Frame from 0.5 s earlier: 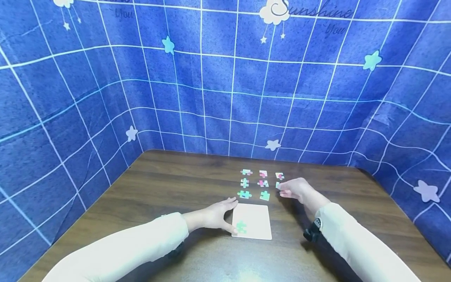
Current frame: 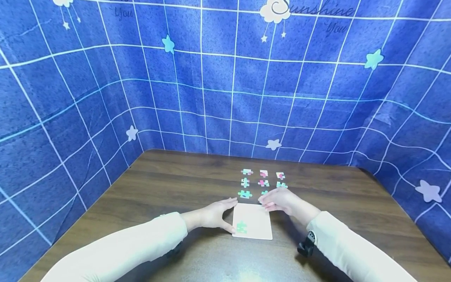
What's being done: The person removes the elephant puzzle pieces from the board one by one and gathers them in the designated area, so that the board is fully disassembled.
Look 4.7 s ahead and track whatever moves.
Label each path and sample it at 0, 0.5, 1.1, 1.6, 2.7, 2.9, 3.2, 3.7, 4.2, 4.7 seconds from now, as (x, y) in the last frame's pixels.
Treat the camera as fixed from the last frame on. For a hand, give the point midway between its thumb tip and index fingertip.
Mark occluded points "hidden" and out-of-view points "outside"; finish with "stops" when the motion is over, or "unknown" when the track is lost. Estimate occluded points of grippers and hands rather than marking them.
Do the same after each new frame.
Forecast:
pale green corner puzzle piece: (242, 227) (242, 227) (242, 227) (241, 227) (242, 223) (246, 218) (251, 212) (271, 201) (282, 197) hidden
right hand: (256, 201) (245, 218) (242, 225) (241, 226) (241, 217) (244, 212) (249, 207) (268, 199) (280, 195) unknown

